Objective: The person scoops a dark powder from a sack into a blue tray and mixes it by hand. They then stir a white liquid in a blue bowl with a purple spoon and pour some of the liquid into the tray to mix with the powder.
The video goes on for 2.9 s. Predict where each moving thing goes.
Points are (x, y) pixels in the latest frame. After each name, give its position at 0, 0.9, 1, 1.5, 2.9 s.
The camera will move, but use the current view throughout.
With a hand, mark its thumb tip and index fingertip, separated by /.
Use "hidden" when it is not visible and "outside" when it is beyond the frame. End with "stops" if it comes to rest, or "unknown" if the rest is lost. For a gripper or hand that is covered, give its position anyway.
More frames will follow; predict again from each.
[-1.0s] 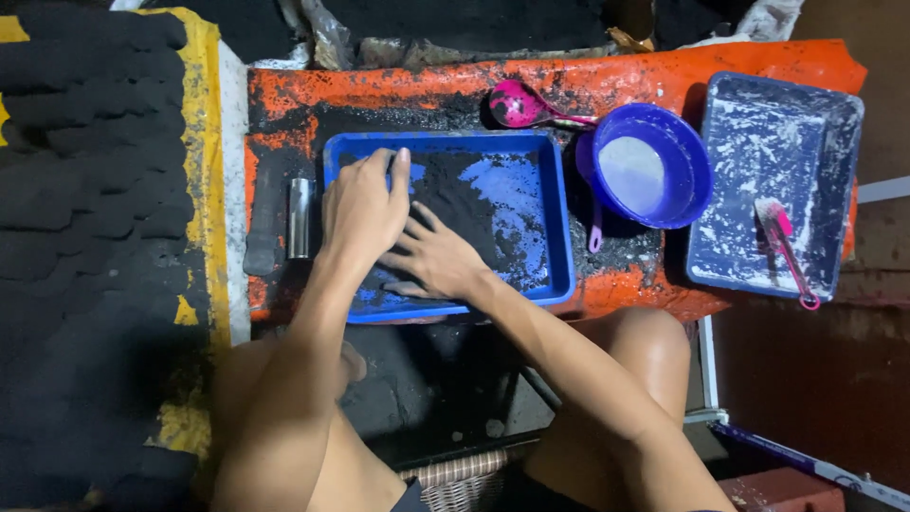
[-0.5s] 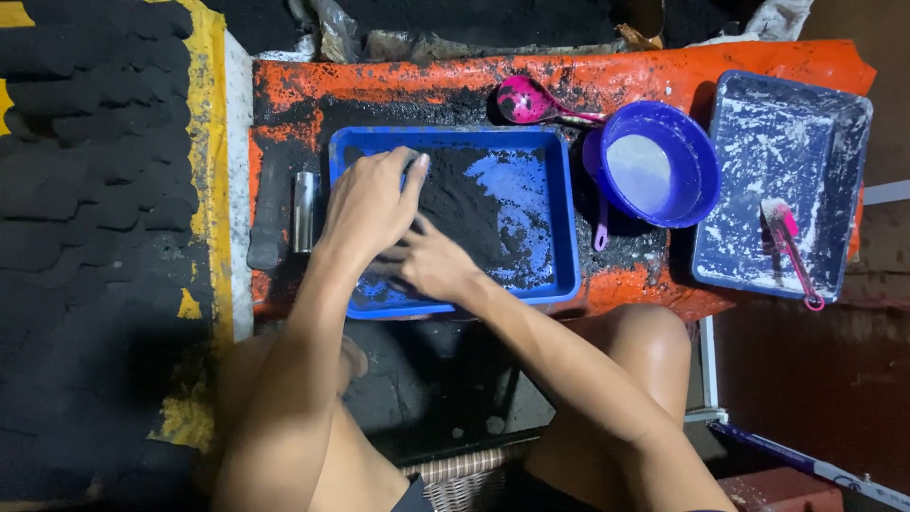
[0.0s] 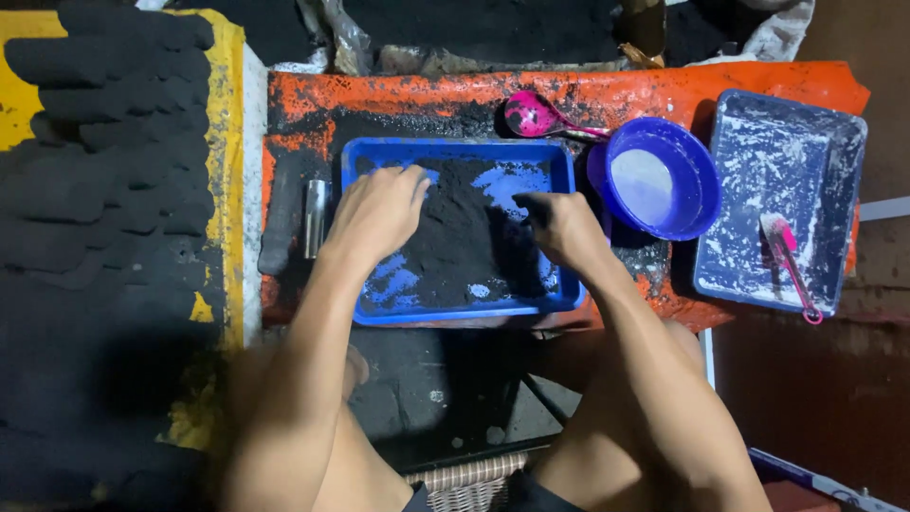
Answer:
left hand: (420, 184)/(422, 185) (449, 190)/(441, 185) (463, 177)/(446, 182) (459, 167)/(441, 169) (415, 136)/(393, 159)
right hand: (527, 223)/(516, 214) (517, 189)/(520, 173) (503, 208)/(520, 170) (428, 245)/(426, 203) (407, 238)/(450, 185)

